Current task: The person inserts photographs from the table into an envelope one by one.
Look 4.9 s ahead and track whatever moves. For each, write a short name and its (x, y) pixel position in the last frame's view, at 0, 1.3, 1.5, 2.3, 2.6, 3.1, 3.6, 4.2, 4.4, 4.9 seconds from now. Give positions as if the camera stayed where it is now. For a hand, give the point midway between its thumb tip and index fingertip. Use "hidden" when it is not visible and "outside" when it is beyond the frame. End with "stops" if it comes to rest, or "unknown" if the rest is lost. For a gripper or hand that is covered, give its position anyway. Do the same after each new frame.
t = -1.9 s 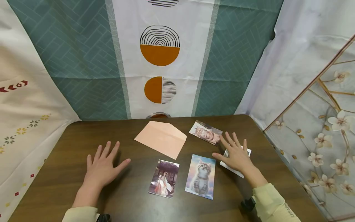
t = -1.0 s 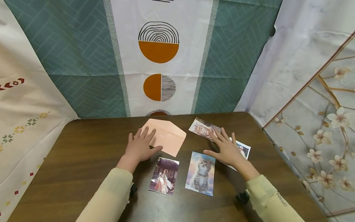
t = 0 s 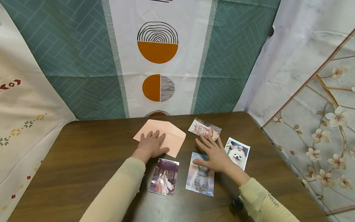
pink envelope: (160, 137) (145, 138) (140, 139) (129, 145) (128, 148) stops
photo of people in robes: (165, 177) (162, 179) (162, 179) (167, 170) (170, 165) stops
left hand: (165, 142) (148, 144) (144, 145) (132, 152) (129, 156) (131, 152) (137, 155) (131, 159) (130, 154) (125, 150)
right hand: (194, 151) (169, 169) (167, 172) (170, 166) (173, 162) (174, 160) (174, 160) (176, 154) (177, 149) (175, 148)

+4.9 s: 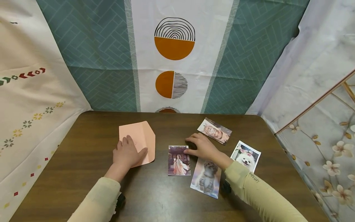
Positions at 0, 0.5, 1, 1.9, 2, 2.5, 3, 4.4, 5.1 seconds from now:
pink envelope: (137, 143) (139, 142) (140, 142) (139, 142) (139, 142) (139, 142) (138, 143) (139, 133) (140, 130)
left hand: (135, 143) (137, 147) (138, 145) (130, 144) (129, 145) (129, 145) (128, 147) (128, 136) (130, 133)

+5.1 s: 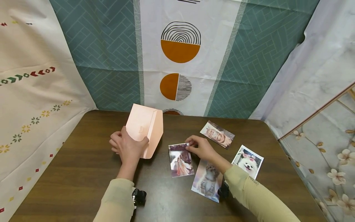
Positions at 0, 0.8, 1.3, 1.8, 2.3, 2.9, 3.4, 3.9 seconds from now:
pink envelope: (144, 130) (149, 135) (151, 135) (152, 134) (154, 134) (156, 134) stops
photo of people in robes: (181, 160) (174, 139) (171, 136) (168, 133) stops
left hand: (134, 133) (142, 137) (144, 136) (145, 134) (146, 134) (149, 135) stops
right hand: (184, 146) (182, 126) (178, 123) (174, 121) (171, 121) stops

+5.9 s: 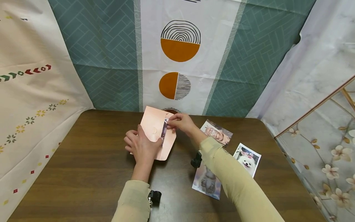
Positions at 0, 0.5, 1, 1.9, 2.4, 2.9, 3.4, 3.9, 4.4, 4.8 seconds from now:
right hand: (166, 122) (165, 121) (164, 120) (174, 118) (195, 119) (201, 133) (206, 149) (214, 162) (215, 168) (212, 164)

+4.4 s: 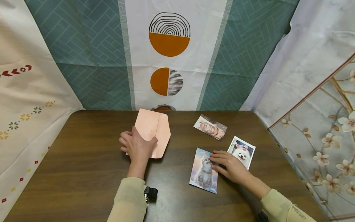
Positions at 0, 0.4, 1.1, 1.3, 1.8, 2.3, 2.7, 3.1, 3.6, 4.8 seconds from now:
kitten photo: (204, 170) (203, 167) (197, 161) (197, 161) (197, 161) (197, 161) (195, 163) (186, 154) (176, 147) (170, 143)
right hand: (210, 163) (207, 160) (198, 152) (199, 147) (200, 144) (200, 147) (198, 146) (194, 135) (183, 127) (174, 124)

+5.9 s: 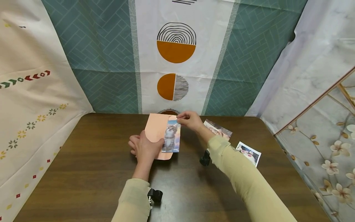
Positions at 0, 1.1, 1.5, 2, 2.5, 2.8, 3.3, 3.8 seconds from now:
right hand: (176, 119) (176, 120) (173, 127) (172, 127) (167, 127) (165, 127) (165, 127) (177, 121)

